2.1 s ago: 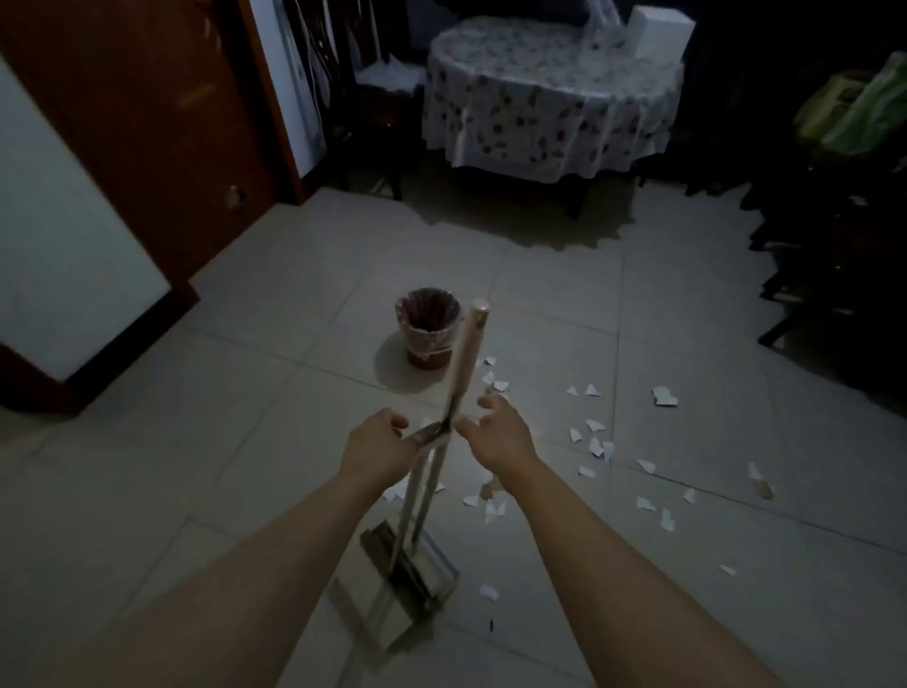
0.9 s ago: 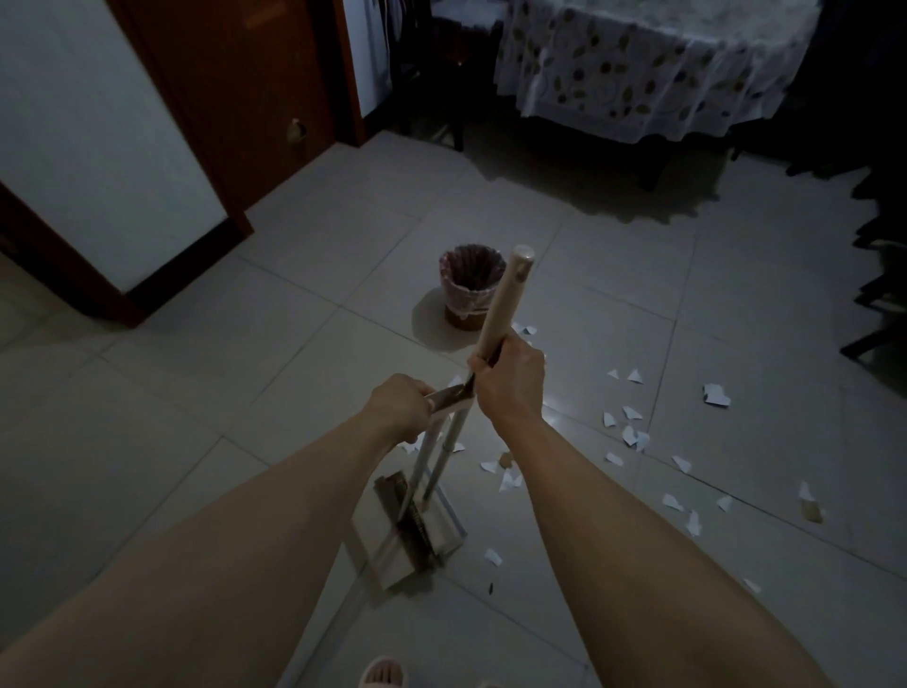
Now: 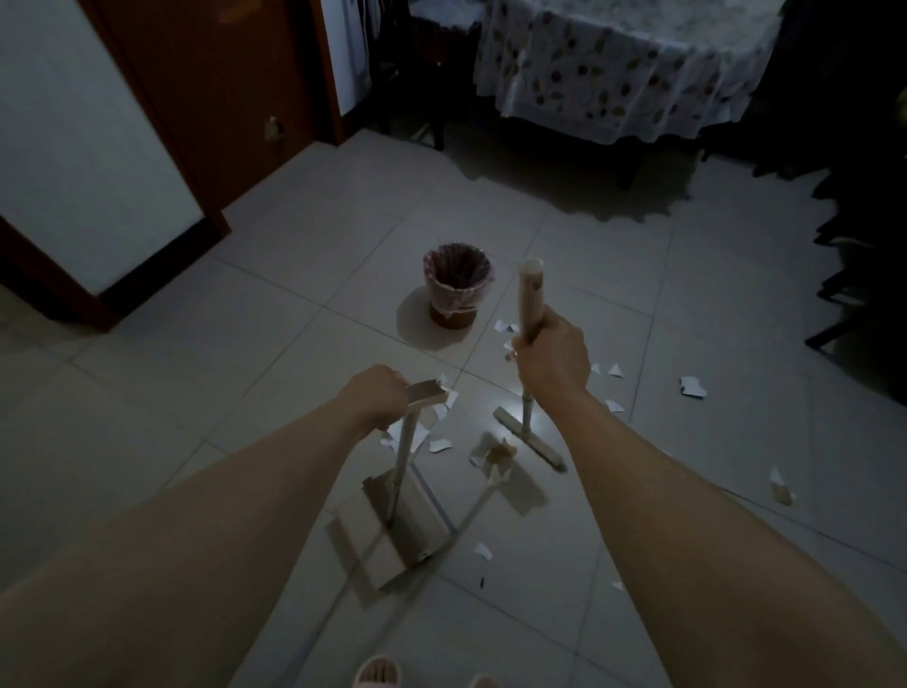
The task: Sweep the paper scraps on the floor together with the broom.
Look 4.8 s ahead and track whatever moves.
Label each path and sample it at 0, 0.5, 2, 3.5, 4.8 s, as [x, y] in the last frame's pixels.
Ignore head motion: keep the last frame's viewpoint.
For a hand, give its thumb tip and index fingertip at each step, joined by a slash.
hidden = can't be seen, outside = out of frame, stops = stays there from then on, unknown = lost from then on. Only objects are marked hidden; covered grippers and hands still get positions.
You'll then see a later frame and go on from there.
long-handled beige broom: [527, 397] [535, 407] [719, 396] [516, 359] [677, 417]
long-handled dustpan: [395, 522] [412, 505] stops
left hand: [398, 395]/[406, 400] [464, 356]/[468, 342] [671, 378]/[682, 387] [526, 363]/[513, 363] [676, 419]/[685, 414]
right hand: [519, 331]/[521, 323] [550, 350]/[553, 337] [778, 313]/[784, 310] [618, 341]/[611, 334] [783, 407]/[765, 408]

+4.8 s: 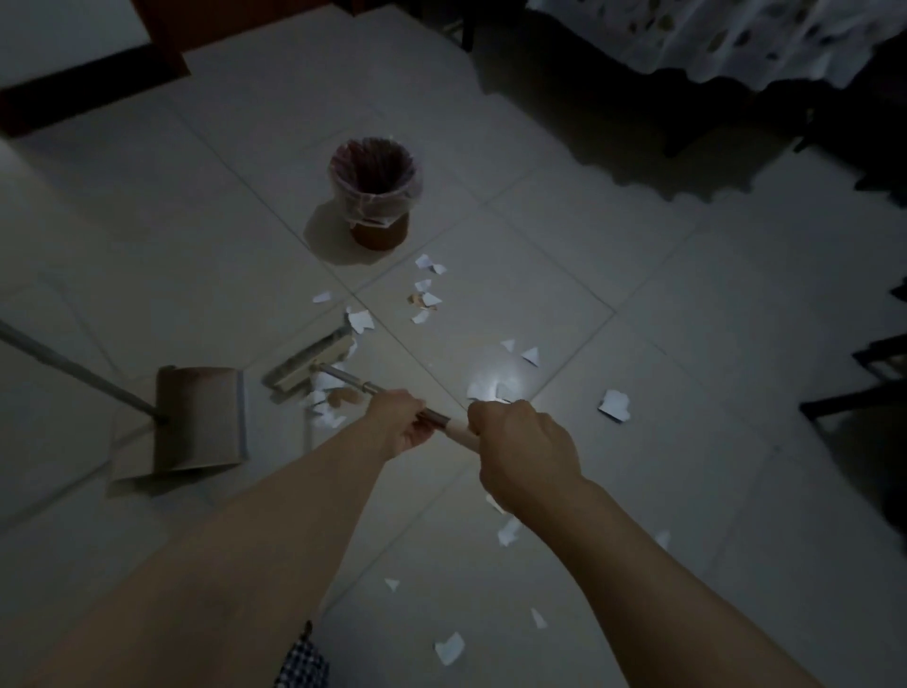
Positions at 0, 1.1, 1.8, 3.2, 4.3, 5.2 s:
long-handled beige broom: [380, 394] [358, 303] [497, 405] [475, 269] [584, 446] [721, 539]
left hand: [421, 405]/[423, 401] [386, 332]/[392, 327] [532, 428]/[533, 428] [496, 296]/[500, 292] [600, 472]/[613, 474] [727, 555]/[743, 563]
right hand: [491, 429]/[476, 422] [427, 344]/[417, 335] [616, 478]/[596, 457] [542, 321]/[526, 313] [690, 549]/[676, 523] outside/[873, 676]

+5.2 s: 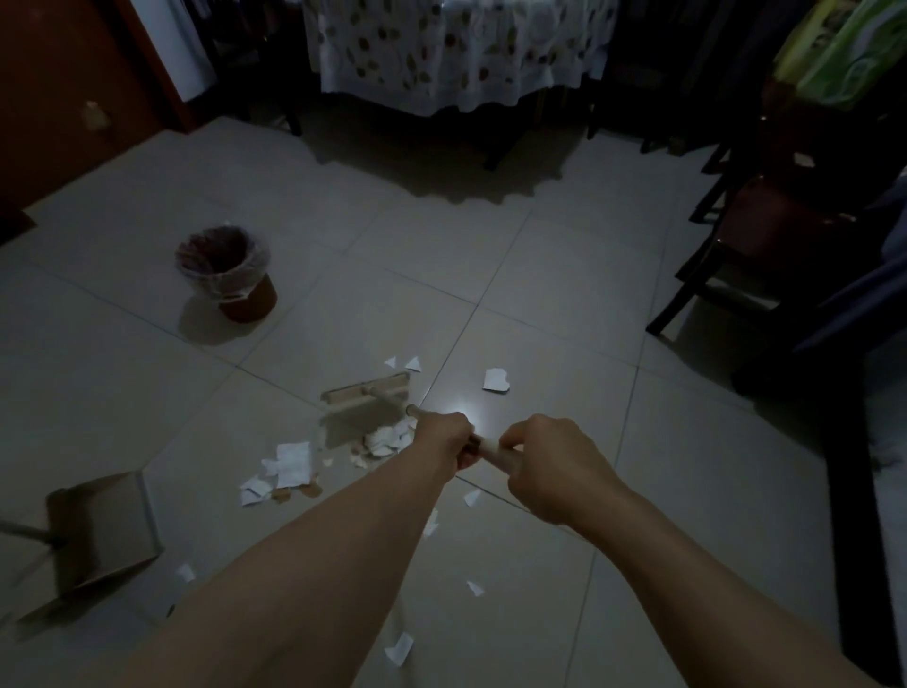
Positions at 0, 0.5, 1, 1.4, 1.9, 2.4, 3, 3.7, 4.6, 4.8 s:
long-handled beige broom: [417, 413] [394, 366] [388, 425] [379, 550] [413, 551] [497, 418] [491, 450] [424, 648] [594, 627] [586, 607]
left hand: [464, 431]/[463, 429] [416, 392]/[416, 390] [411, 461]/[413, 458] [411, 577]/[409, 586] [452, 564]/[458, 589] [502, 449]/[506, 452] [493, 491]/[507, 479] [447, 664]/[454, 670] [577, 647]/[580, 662] [569, 613]/[568, 624]
right hand: [520, 470]/[501, 454] [420, 417]/[418, 404] [409, 500]/[411, 480] [417, 661]/[419, 620] outside/[464, 658] [513, 484]/[519, 473] [499, 535]/[504, 519] outside outside [563, 673]/outside

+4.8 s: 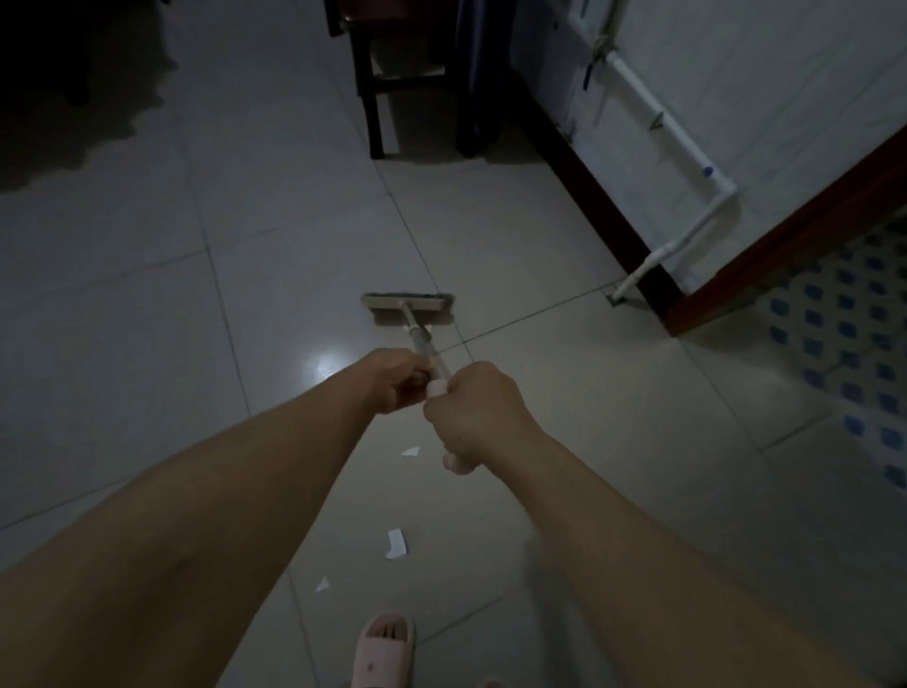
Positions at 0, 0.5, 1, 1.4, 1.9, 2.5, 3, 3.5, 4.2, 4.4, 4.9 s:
long-handled beige broom: [424, 345] [373, 337] [354, 346] [329, 382] [295, 475] outside outside outside outside outside outside
left hand: [431, 370]/[431, 374] [385, 364]/[388, 375] [351, 390]/[354, 397] [310, 438]/[315, 432] [259, 530]/[269, 512] outside outside outside outside outside outside
right hand: [433, 396]/[439, 412] [357, 379]/[376, 389] [384, 336]/[394, 343] [324, 368]/[357, 349] [308, 451]/[308, 453] outside outside outside outside outside outside

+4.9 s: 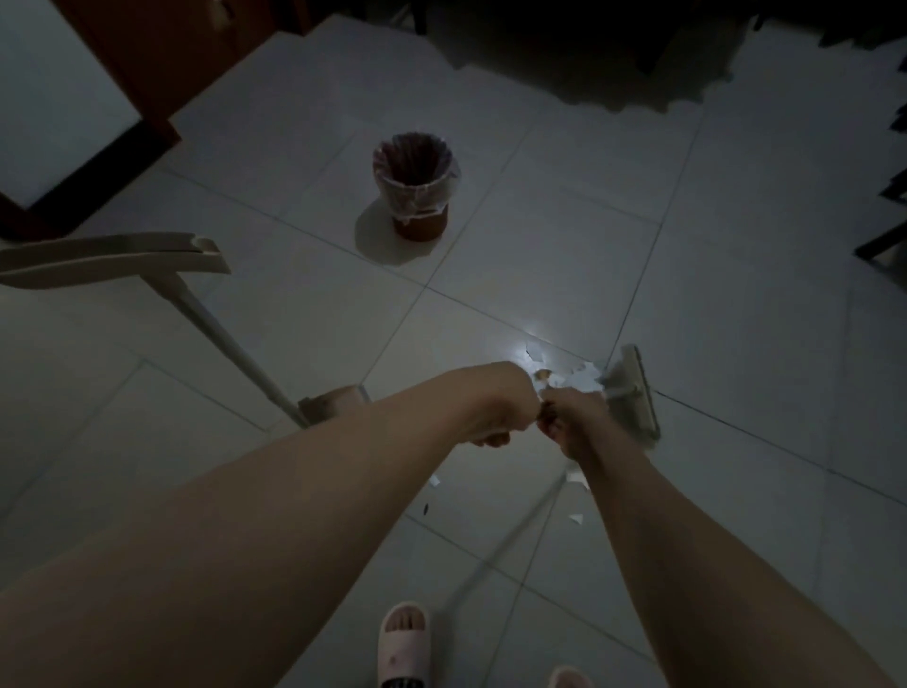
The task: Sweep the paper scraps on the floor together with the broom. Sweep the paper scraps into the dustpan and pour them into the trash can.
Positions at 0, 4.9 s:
long-handled beige broom: [550, 406] [348, 461]
left hand: [521, 415]/[513, 419] [157, 383]/[195, 372]
right hand: [539, 399]/[544, 394] [332, 447]/[363, 424]

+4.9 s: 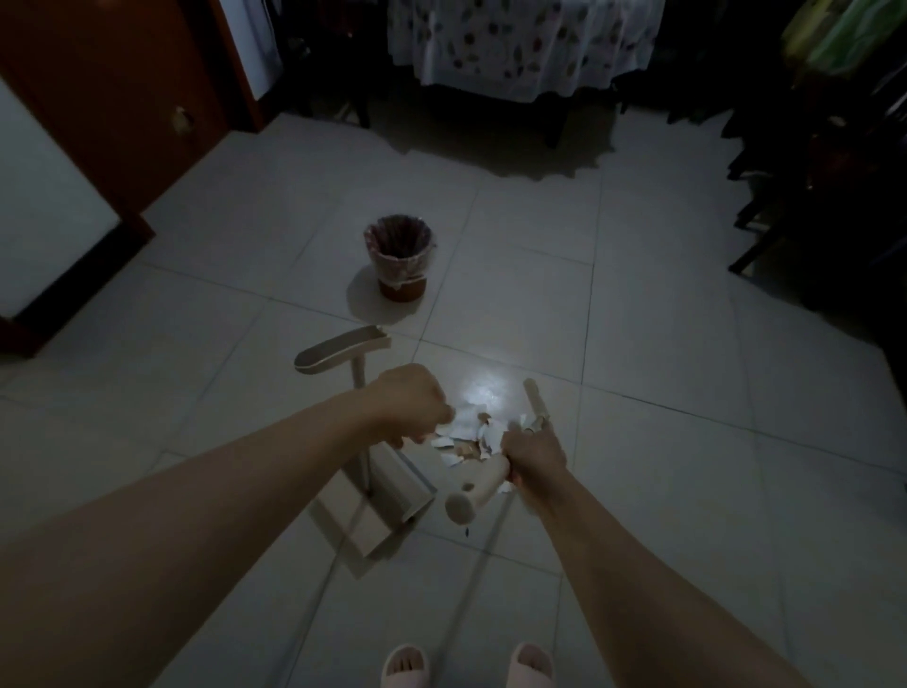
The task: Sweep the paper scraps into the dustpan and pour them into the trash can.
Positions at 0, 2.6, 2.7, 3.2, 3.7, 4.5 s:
long-handled beige broom: [507, 454] [521, 465] [513, 468] [466, 493] [480, 490] [505, 420]
long-handled dustpan: [373, 494] [443, 449] [439, 452] [419, 464] [412, 468] [415, 455]
left hand: [450, 410]/[440, 407] [450, 339]/[442, 328] [447, 342]/[437, 329] [425, 356]/[414, 339] [411, 363]/[396, 346] [414, 343]/[402, 328]
right hand: [502, 445]/[504, 432] [514, 457]/[518, 451] [499, 464]/[504, 463] [463, 489]/[456, 482] [471, 483]/[467, 490] [499, 409]/[497, 413]

